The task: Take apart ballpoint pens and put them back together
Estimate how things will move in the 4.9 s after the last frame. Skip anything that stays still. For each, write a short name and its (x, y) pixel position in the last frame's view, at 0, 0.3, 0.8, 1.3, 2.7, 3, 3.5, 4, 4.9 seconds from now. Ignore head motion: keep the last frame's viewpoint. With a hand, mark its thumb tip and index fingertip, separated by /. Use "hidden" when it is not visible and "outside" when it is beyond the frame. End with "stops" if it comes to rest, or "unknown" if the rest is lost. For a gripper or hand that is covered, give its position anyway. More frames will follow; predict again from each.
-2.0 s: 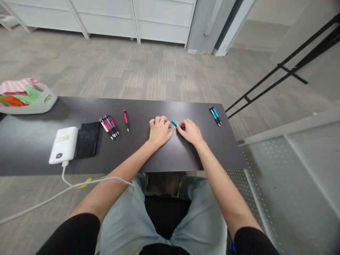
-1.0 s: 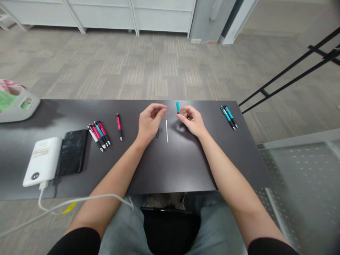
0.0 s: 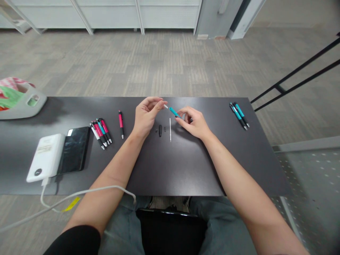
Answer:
teal pen barrel: (175, 113) (175, 113) (185, 104) (188, 102) (177, 110) (174, 114) (170, 119) (160, 120) (157, 124)
white ink refill: (170, 130) (170, 130) (170, 130) (179, 134) (157, 109) (159, 115) (166, 112) (156, 106) (170, 117)
small pen spring: (165, 129) (165, 129) (165, 129) (165, 129) (165, 129) (165, 129) (165, 129) (165, 129) (178, 112)
left hand: (168, 99)/(160, 102) (175, 107)/(167, 104) (169, 120)/(164, 120) (172, 136)/(171, 138) (152, 110)/(152, 110) (153, 117)/(155, 118) (174, 114)/(167, 115) (166, 111)/(158, 108) (169, 121)/(168, 121)
right hand: (174, 119)/(176, 117) (174, 120)/(176, 118) (177, 111)/(183, 108) (179, 107)/(187, 107) (176, 115)/(178, 112) (174, 117)/(175, 115) (165, 127)/(169, 122) (163, 130)/(164, 120) (176, 111)/(182, 111)

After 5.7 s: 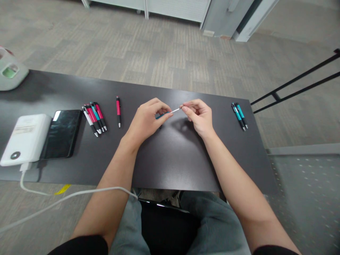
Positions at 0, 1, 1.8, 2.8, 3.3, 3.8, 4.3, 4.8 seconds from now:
teal pen barrel: (160, 116) (164, 115) (165, 114) (154, 107) (164, 114) stops
white ink refill: (174, 110) (173, 112) (175, 112) (159, 102) (171, 111) (171, 111) hidden hidden
black pen grip: hidden hidden hidden (163, 124) (184, 104) (178, 107) (174, 111) (173, 114)
small pen spring: (181, 107) (177, 111) (176, 112) (158, 101) (173, 110) hidden hidden hidden
left hand: (175, 113)/(171, 115) (177, 116)/(172, 113) (179, 115)/(172, 113) (157, 110)/(156, 103) (168, 118)/(166, 111) (172, 118)/(168, 111) (169, 116)/(167, 111) (171, 118)/(168, 114)
right hand: (178, 106)/(184, 107) (173, 113)/(182, 109) (172, 113)/(180, 113) (160, 128)/(163, 120) (184, 102)/(189, 99) (177, 102)/(185, 104) (171, 111)/(183, 112) (175, 112)/(181, 115)

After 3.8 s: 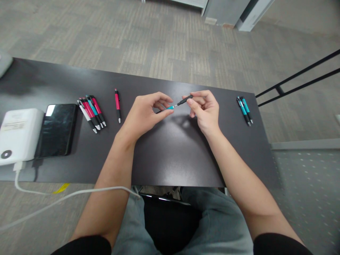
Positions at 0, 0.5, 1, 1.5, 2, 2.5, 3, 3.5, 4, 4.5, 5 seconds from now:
teal pen barrel: (169, 108) (165, 107) (167, 109) (167, 110) (169, 111) (168, 110) (174, 108) (174, 106) (175, 107) (176, 106) (163, 96)
black pen grip: (184, 101) (179, 105) (179, 108) (178, 110) (181, 112) (180, 111) (184, 109) (183, 106) (182, 107) (184, 106) (173, 95)
left hand: (176, 112)/(172, 105) (173, 110)/(171, 105) (175, 112)/(172, 108) (175, 114)/(174, 110) (177, 114)/(176, 111) (182, 113)/(176, 112) (174, 107)/(172, 110) (175, 105)/(172, 108) (175, 105)/(171, 109) (177, 106)/(173, 109) (163, 96)/(161, 98)
right hand: (182, 95)/(190, 97) (176, 105)/(187, 106) (180, 106)/(185, 109) (177, 108)/(182, 111) (177, 108)/(184, 116) (176, 115)/(184, 114) (178, 102)/(189, 114) (180, 105)/(188, 113) (175, 108)/(186, 113) (175, 109)/(185, 110) (166, 120)/(170, 110)

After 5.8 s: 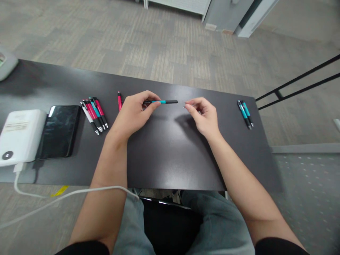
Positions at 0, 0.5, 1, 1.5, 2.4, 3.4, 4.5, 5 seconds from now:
teal pen barrel: (161, 102) (167, 105) (168, 107) (170, 107) (174, 108) (174, 106) (237, 113) (239, 112)
black pen grip: (172, 101) (177, 105) (179, 108) (181, 108) (184, 107) (185, 106) (244, 124) (244, 123)
left hand: (163, 102)/(161, 103) (165, 106)/(166, 106) (169, 108)/(169, 107) (172, 107)/(170, 107) (174, 109)/(171, 111) (174, 106)/(173, 107) (177, 113)/(175, 106) (178, 114)/(176, 108)
right hand: (180, 104)/(184, 106) (180, 106)/(186, 106) (181, 105)/(184, 112) (184, 104)/(188, 117) (187, 102)/(192, 114) (188, 100)/(193, 113) (241, 123)/(241, 123) (241, 122)/(241, 121)

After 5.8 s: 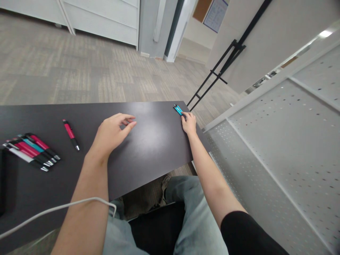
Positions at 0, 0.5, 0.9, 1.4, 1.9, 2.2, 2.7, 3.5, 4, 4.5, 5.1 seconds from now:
teal ballpoint pen: (37, 149) (37, 149) (37, 149) (37, 149) (37, 149) (37, 149) (44, 148) (40, 132) (116, 122) (157, 134) (150, 135)
silver pen tip: hidden hidden hidden hidden hidden hidden hidden (83, 145) (137, 127) (152, 116) (139, 130)
left hand: (135, 123)/(135, 121) (136, 122)/(136, 121) (135, 123)/(136, 121) (135, 123)/(136, 120) (71, 122)/(68, 120) (32, 139)/(19, 132) (47, 139)/(38, 131) (40, 106)/(23, 104) (100, 103)/(84, 109) (142, 129)/(137, 125) (141, 123)/(142, 129)
right hand: (183, 116)/(179, 113) (182, 117)/(179, 113) (181, 117)/(180, 112) (183, 117)/(181, 113) (180, 115)/(181, 110) (180, 113)/(184, 109) (183, 116)/(185, 112) (186, 121)/(191, 111) (157, 128)/(159, 127) (148, 125)/(149, 135) (140, 135)/(141, 143)

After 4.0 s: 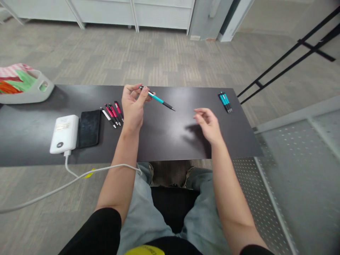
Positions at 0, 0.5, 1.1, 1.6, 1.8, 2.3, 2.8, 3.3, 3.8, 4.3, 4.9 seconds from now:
teal ballpoint pen: (158, 99) (194, 118) (186, 117) (187, 117) (190, 117) (190, 116) (188, 115) (188, 117) (187, 115) (184, 114) (184, 116)
silver pen tip: (174, 110) (190, 100) (176, 112) (176, 109) (179, 110) (176, 110) (175, 108) (161, 109) (156, 112) hidden hidden
left hand: (149, 84)/(138, 89) (178, 111)/(174, 108) (179, 105)/(179, 112) (179, 103)/(178, 107) (182, 104)/(179, 108) (181, 105)/(177, 108) (178, 106)/(175, 105) (166, 100)/(159, 104) (157, 112)/(156, 112) (162, 103)/(161, 104) (155, 114)/(157, 112)
right hand: (193, 115)/(195, 114) (185, 107)/(184, 119) (176, 116)/(175, 125) (177, 118)/(180, 120) (179, 117)/(181, 119) (182, 117)/(181, 121) (182, 115)/(179, 121) (179, 118)/(183, 118) (182, 114)/(184, 117) (179, 115)/(181, 118) (179, 117)/(182, 120)

